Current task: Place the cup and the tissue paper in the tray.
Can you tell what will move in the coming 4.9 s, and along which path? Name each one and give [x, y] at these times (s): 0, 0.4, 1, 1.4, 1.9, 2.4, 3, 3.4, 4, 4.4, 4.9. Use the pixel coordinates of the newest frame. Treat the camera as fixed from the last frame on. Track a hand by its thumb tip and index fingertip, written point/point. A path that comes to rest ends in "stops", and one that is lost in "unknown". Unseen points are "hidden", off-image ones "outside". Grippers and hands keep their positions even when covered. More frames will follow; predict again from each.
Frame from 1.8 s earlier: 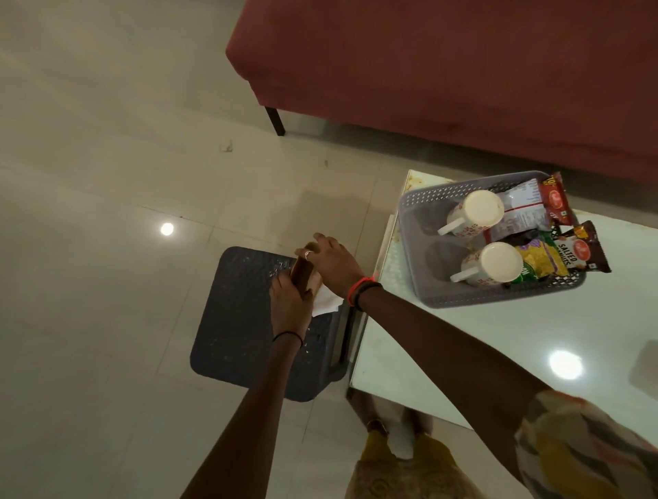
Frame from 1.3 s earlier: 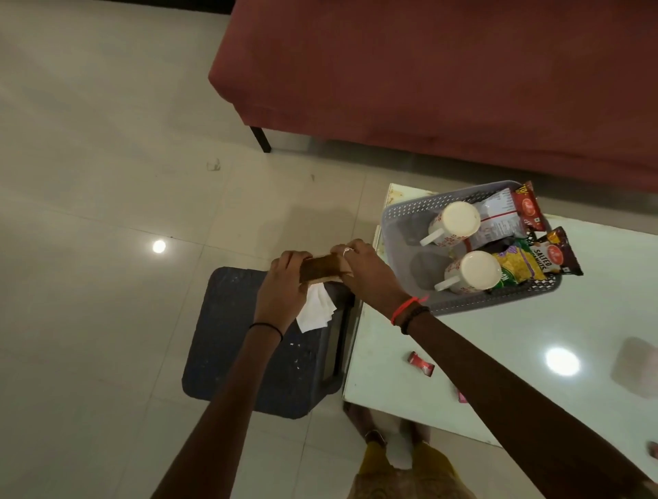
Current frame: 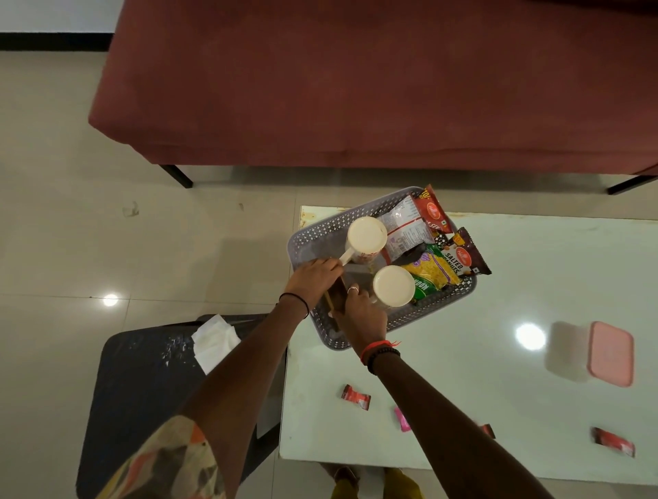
brown wooden napkin holder: [335, 297] [331, 283] [335, 294] stops
white tissue paper: [215, 343] [215, 343] [218, 352] [219, 350] [259, 327] [329, 284] [328, 281] [332, 279] [321, 279] stops
left hand: [326, 279]/[340, 266] [302, 269]/[312, 238] [222, 372]/[201, 375] [218, 355]/[213, 359] [258, 333]/[245, 315] [310, 277]/[301, 262] [308, 266]/[322, 260] [310, 258]/[320, 253] [301, 277]/[281, 269] [311, 301]/[310, 297] [311, 304]/[311, 303]
right hand: [333, 308]/[352, 292] [334, 302]/[353, 286] [233, 353]/[250, 327] [227, 362]/[249, 338] [269, 342]/[277, 327] [352, 304]/[355, 299] [337, 305]/[336, 293] [346, 303]/[347, 299] [373, 286]/[378, 283] [434, 260]/[431, 262] [475, 234]/[468, 236]

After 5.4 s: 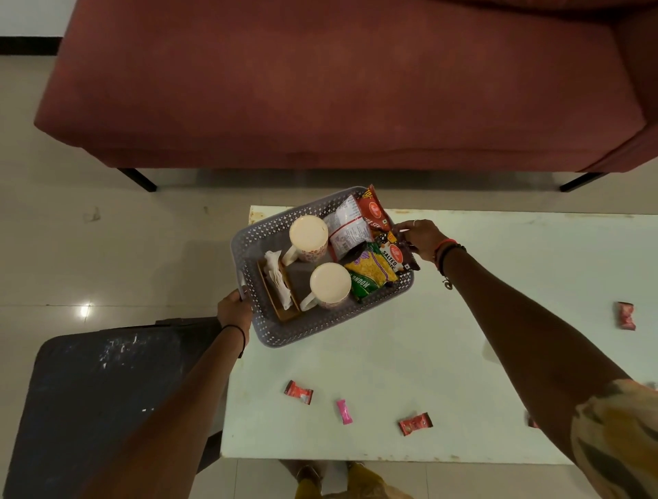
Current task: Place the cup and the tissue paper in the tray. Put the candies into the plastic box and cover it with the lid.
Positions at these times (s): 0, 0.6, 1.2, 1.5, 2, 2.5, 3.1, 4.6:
grey perforated plastic tray: [321, 265] [354, 314] [420, 374] [442, 349] [445, 311] [448, 306] stops
left hand: [251, 294]/[253, 296] [259, 326]/[261, 321] [310, 368]/[315, 355] [346, 344]/[348, 332] [360, 316]/[359, 307] [367, 305]/[362, 299] [384, 344]/[364, 334] [560, 365]/[529, 356]
right hand: [402, 236]/[394, 235] [468, 305]/[448, 294] [553, 387]/[529, 373] [558, 359]/[539, 346] [539, 315]/[522, 306] [537, 313]/[525, 304] [576, 338]/[556, 324] [582, 350]/[569, 324]

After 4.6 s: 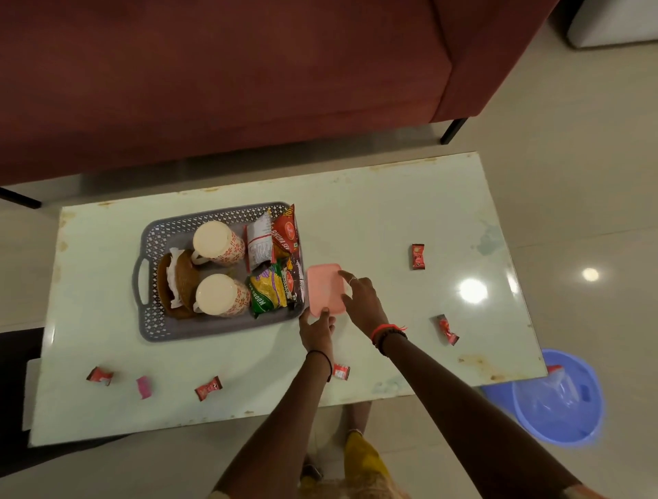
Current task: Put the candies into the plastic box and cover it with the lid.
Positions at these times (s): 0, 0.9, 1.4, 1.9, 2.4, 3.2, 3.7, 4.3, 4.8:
pink plastic lid: [326, 289] [355, 277] [363, 276] [367, 276] [399, 271] [385, 231] stops
clear plastic box: [325, 293] [352, 280] [357, 278] [358, 280] [349, 282] [355, 275] stops
red wrapped candy: [340, 371] [340, 371] [340, 371] [340, 371] [340, 371] [340, 371] [340, 371] [345, 349] [357, 270]
red wrapped candy: [447, 329] [447, 329] [447, 329] [447, 329] [447, 329] [447, 329] [447, 329] [450, 322] [440, 307]
left hand: [329, 311]/[314, 308] [338, 317]/[343, 303] [344, 308]/[347, 303] [351, 306]/[351, 306] [342, 296]/[339, 295] [349, 299]/[356, 305] [341, 367]/[347, 344] [349, 347]/[342, 346] [358, 265]/[348, 270]
right hand: [346, 295]/[343, 272] [356, 339]/[356, 326] [360, 300]/[361, 299] [366, 304]/[366, 298] [424, 276]/[415, 285] [435, 277]/[427, 270] [455, 326]/[455, 318] [446, 330]/[449, 325] [440, 306]/[443, 306]

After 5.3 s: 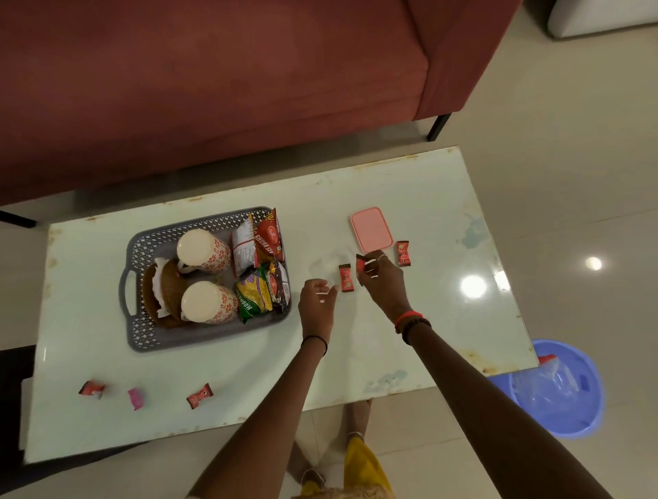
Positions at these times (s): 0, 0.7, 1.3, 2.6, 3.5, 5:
red wrapped candy: [93, 389] [93, 389] [93, 389] [93, 389] [93, 389] [181, 328]
pink wrapped candy: [136, 398] [136, 398] [136, 398] [136, 398] [136, 398] [347, 312]
red wrapped candy: [199, 395] [199, 395] [204, 391] [349, 273] hidden hidden
red wrapped candy: [361, 264] [348, 264] [348, 264] hidden hidden hidden
red wrapped candy: [403, 253] [399, 248] [344, 274] hidden hidden hidden
left hand: [335, 287]/[326, 284] [317, 336]/[317, 336] [207, 406]/[201, 388] [350, 280]/[341, 259] [70, 434]/[77, 425] [192, 334]/[187, 325]
right hand: [357, 266]/[361, 262] [398, 252]/[401, 256] [348, 276]/[354, 264] [386, 270]/[381, 263] [140, 414]/[141, 404] [339, 317]/[335, 310]

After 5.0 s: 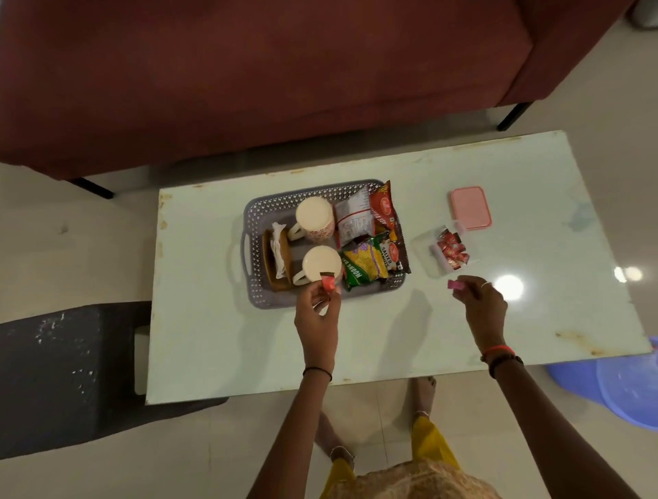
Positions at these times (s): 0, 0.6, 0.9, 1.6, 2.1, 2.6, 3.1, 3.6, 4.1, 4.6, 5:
pink plastic lid: [470, 208] [470, 208] [470, 208] [470, 208] [470, 205] [471, 208] [461, 240] [443, 245] [452, 249] stops
red wrapped candy: [328, 282] [438, 241] [448, 242] [463, 243] hidden hidden hidden hidden hidden hidden hidden
pink wrapped candy: [456, 285] [455, 259] [452, 266] [452, 266] [452, 266] [452, 266] hidden hidden hidden hidden hidden
left hand: [339, 288]/[330, 280] [443, 251]/[438, 240] [451, 250]/[446, 241] [452, 240]/[466, 235] [441, 245]/[428, 225] [441, 249]/[425, 247] [437, 259]/[423, 241] [440, 250]/[426, 240] [460, 266]/[442, 228] [447, 260]/[437, 232] [446, 252]/[438, 235]
right hand: [461, 287]/[455, 280] [469, 254]/[462, 258] [478, 246]/[469, 241] [509, 242]/[498, 235] [474, 207]/[501, 198] [484, 213]/[492, 211] [458, 246]/[467, 244] [450, 258]/[448, 246] [477, 252]/[472, 238] [483, 261]/[473, 255] [482, 261]/[474, 259]

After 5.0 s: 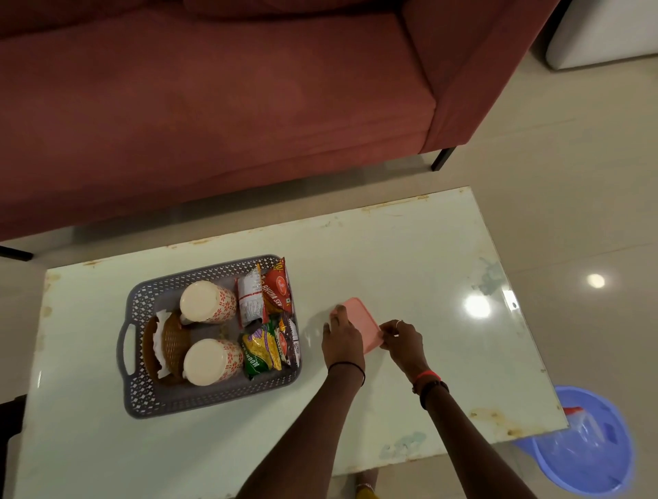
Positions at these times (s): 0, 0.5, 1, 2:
pink plastic lid: [360, 325] [361, 326] [362, 325] [315, 310]
clear plastic box: [358, 329] [359, 330] [360, 329] [316, 313]
left hand: [346, 333]/[340, 312] [348, 342]/[337, 304] [351, 344]/[337, 304] [346, 389]/[332, 352]
right hand: [387, 339]/[380, 335] [358, 301]/[356, 301] [360, 301]/[360, 303] [344, 319]/[338, 313]

